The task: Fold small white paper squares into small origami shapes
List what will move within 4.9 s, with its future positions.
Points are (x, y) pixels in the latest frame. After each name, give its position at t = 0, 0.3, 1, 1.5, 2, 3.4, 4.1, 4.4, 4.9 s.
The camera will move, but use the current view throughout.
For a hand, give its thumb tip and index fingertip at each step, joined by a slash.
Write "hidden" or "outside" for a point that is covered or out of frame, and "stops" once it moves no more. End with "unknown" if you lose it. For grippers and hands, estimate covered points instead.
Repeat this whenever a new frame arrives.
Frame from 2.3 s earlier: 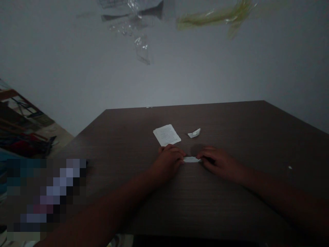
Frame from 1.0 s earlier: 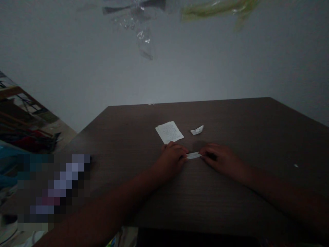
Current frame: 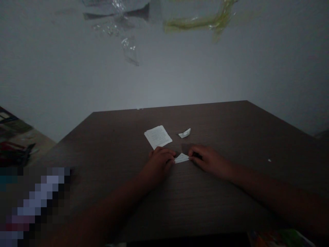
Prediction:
left hand: (170, 161)/(176, 163) (170, 160)/(174, 163) (169, 162)/(170, 163) (172, 169)/(178, 171) (174, 170)/(182, 170) (175, 177)/(181, 178) (174, 167)/(182, 161) stops
right hand: (191, 158)/(189, 161) (189, 158)/(189, 161) (187, 160)/(188, 162) (188, 160)/(184, 160) (181, 170)/(181, 159) (186, 152)/(187, 150) (186, 160)/(184, 160) (184, 161)/(183, 161) (182, 164)/(183, 164)

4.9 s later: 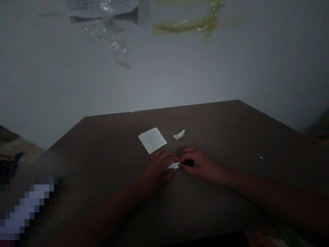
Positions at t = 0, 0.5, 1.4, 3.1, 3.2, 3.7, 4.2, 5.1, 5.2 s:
right hand: (178, 166)/(179, 166) (180, 164)/(180, 166) (180, 164)/(179, 168) (181, 171)/(180, 174) (181, 169)/(181, 173) (179, 164)/(181, 168) (181, 171)/(180, 169) (182, 173)/(180, 172) (183, 170)/(181, 172)

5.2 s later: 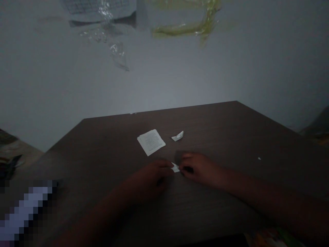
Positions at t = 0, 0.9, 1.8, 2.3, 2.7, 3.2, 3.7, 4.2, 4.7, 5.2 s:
small white triangular folded paper: (175, 168) (173, 170) (177, 175) stops
left hand: (164, 183)/(177, 179) (164, 177)/(173, 174) (165, 175)/(175, 176) (172, 182)/(175, 184) (174, 181)/(177, 185) (173, 181)/(175, 182) (172, 179)/(174, 180) (171, 181)/(175, 177) (173, 185)/(176, 179) (171, 181)/(175, 179)
right hand: (182, 171)/(180, 174) (175, 183)/(179, 173) (178, 188)/(178, 173) (176, 185)/(178, 173) (176, 181)/(179, 173) (176, 181)/(179, 174) (175, 184)/(178, 173) (176, 179)/(178, 171) (178, 178)/(179, 172) (179, 175)/(180, 172)

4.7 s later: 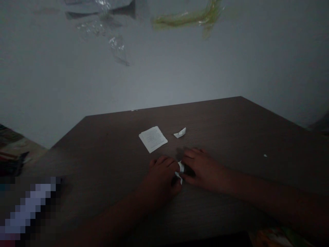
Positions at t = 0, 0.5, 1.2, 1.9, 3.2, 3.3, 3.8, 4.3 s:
left hand: (175, 182)/(179, 176) (173, 177)/(178, 176) (172, 178)/(177, 174) (172, 179)/(177, 175) (169, 176)/(175, 174) stops
right hand: (181, 175)/(181, 169) (181, 172)/(182, 169) (186, 170)/(182, 170) (186, 170)/(182, 170) (186, 162)/(185, 166) stops

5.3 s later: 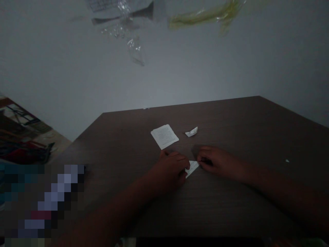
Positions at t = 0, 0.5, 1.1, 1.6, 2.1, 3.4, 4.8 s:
small white triangular folded paper: (192, 167) (192, 167) (192, 168) (191, 168) (190, 167) (187, 159) (188, 164)
left hand: (182, 173)/(188, 172) (181, 173)/(187, 171) (183, 177)/(188, 173) (182, 174)/(186, 174) (188, 180)/(186, 174) (180, 162)/(187, 158) (190, 167)/(191, 161)
right hand: (200, 163)/(200, 167) (200, 163)/(200, 167) (200, 163)/(200, 167) (199, 163)/(199, 166) (198, 165)/(198, 167) (193, 169)/(189, 164) (191, 167)/(185, 164)

